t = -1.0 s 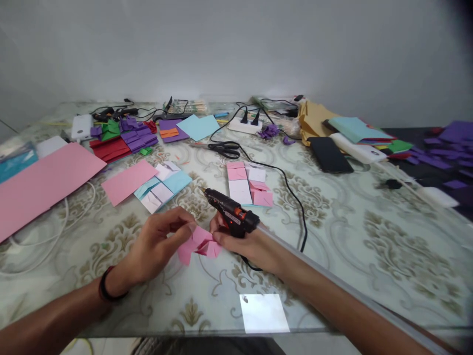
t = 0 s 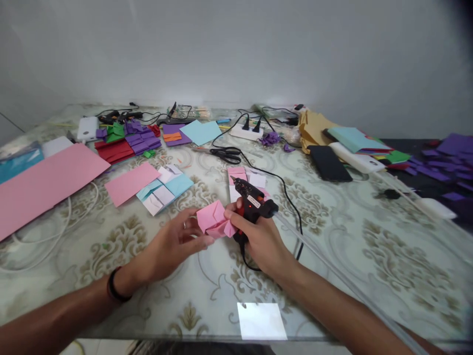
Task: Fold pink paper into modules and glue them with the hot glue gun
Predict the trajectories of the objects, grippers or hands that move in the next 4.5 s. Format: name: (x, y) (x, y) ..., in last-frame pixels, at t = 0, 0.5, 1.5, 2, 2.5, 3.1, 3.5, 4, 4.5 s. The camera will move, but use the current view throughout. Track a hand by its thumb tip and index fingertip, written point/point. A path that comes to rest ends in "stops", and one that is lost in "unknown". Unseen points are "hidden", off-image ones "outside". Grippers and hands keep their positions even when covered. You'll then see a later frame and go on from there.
folded pink paper module: (216, 221) (198, 218) (190, 239) (191, 239) (189, 237) (186, 232) (181, 227) (188, 231) (190, 234)
black hot glue gun: (253, 200) (242, 207) (239, 233) (239, 233) (242, 231) (243, 228) (243, 228) (236, 232) (234, 235)
left hand: (212, 239)/(209, 219) (188, 211)/(185, 224) (185, 230)/(179, 241) (185, 230)/(181, 241) (184, 227)/(177, 239) (180, 222)/(170, 235) (176, 217)/(167, 230) (176, 220)/(165, 235) (179, 222)/(171, 238)
right hand: (226, 210)/(233, 212) (223, 214)/(221, 221) (216, 238)/(237, 247) (217, 236)/(238, 245) (220, 235)/(239, 243) (222, 232)/(239, 241) (223, 231)/(238, 241) (217, 235)/(232, 244) (216, 239)/(233, 248)

